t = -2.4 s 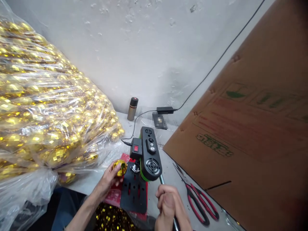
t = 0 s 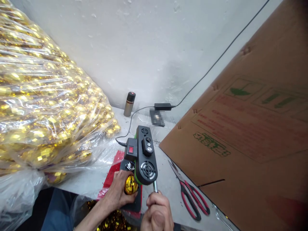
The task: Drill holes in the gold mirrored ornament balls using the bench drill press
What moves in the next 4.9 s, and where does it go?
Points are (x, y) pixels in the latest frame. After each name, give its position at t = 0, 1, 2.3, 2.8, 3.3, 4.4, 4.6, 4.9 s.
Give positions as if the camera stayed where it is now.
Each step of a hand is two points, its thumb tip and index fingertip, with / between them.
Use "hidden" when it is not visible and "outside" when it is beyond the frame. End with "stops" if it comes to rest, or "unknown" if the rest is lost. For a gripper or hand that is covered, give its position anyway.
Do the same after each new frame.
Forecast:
gold mirrored ornament ball: hidden hidden hidden hidden (114, 160) (131, 183) stops
left hand: (132, 193)/(132, 180) (132, 192)/(133, 180) (107, 154)/(109, 151) (114, 137)/(116, 134) (116, 158)/(117, 155) (129, 192)/(131, 176) stops

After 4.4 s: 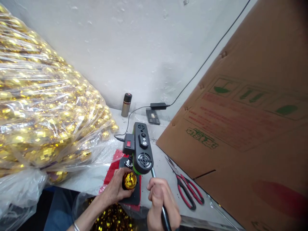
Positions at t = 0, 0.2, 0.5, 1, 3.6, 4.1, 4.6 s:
gold mirrored ornament ball: hidden hidden hidden hidden (92, 152) (118, 170) (127, 180)
left hand: (129, 189)/(130, 173) (129, 189)/(130, 174) (130, 190)/(130, 174) (129, 190)/(131, 174) (96, 153)/(93, 151) (121, 169)/(120, 164) (129, 187)/(127, 171)
right hand: (155, 186)/(146, 196) (154, 189)/(145, 202) (155, 195)/(143, 204) (154, 197)/(143, 205) unknown

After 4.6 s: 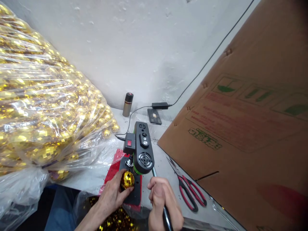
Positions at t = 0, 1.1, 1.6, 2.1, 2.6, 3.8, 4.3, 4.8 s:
gold mirrored ornament ball: (128, 180) (131, 181) (131, 182) (131, 182) (131, 181) (129, 189) hidden hidden
left hand: (130, 187)/(128, 171) (131, 188)/(131, 175) (131, 189)/(131, 176) (132, 188)/(131, 177) (132, 188)/(131, 177) (130, 202)/(131, 180) (91, 145)/(96, 144) (108, 151)/(107, 146)
right hand: (158, 184)/(146, 195) (155, 193)/(144, 207) (155, 197)/(142, 206) unknown

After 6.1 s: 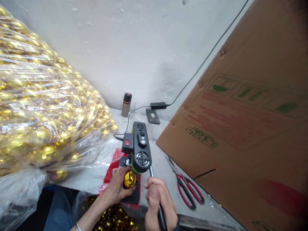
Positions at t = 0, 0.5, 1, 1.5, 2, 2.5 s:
drill press lever with black grip: (156, 189) (153, 191) (153, 191) (152, 192) (152, 192) (148, 194)
right hand: (152, 186)/(141, 196) (151, 192)/(142, 201) (150, 194)/(141, 202) (152, 194)/(142, 203) (151, 192)/(142, 202) (149, 196)/(139, 204)

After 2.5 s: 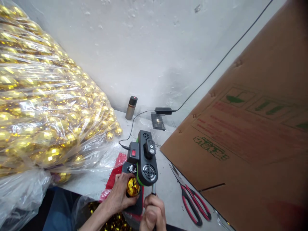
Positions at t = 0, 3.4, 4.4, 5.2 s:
gold mirrored ornament ball: hidden (112, 166) (129, 185) (124, 178)
drill press lever with black grip: (154, 206) (164, 202) (166, 202) (168, 201)
left hand: (134, 196)/(134, 181) (116, 169)/(115, 159) (131, 193)/(130, 177) (126, 179)/(124, 172)
right hand: (155, 208)/(143, 215) (164, 193)/(153, 207) (161, 196)/(153, 207) (164, 193)/(156, 207)

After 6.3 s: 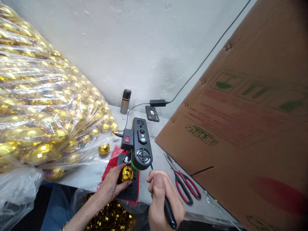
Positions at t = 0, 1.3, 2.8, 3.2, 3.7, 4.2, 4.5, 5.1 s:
gold mirrored ornament ball: (127, 174) (128, 177) (130, 175) (130, 175) (126, 184) hidden hidden hidden
gold mirrored ornament ball: (104, 148) (104, 148) (104, 148) (104, 148) (104, 148) (102, 145) (106, 152) (123, 174)
drill press lever with black grip: (159, 184) (153, 188) (152, 190) (148, 190) (159, 184) (154, 187) (155, 188) (157, 185)
left hand: (129, 181)/(127, 166) (128, 184)/(130, 172) (129, 184)/(131, 171) (130, 184)/(131, 170) (127, 197)/(127, 175) (103, 152)/(111, 144) (113, 152)/(111, 145) (127, 176)/(122, 164)
right hand: (156, 176)/(146, 189) (153, 191)/(140, 200) (152, 192)/(140, 199) (146, 192)/(137, 199) (158, 178)/(146, 191) (154, 183)/(144, 198) (152, 182)/(144, 198) (155, 176)/(145, 189)

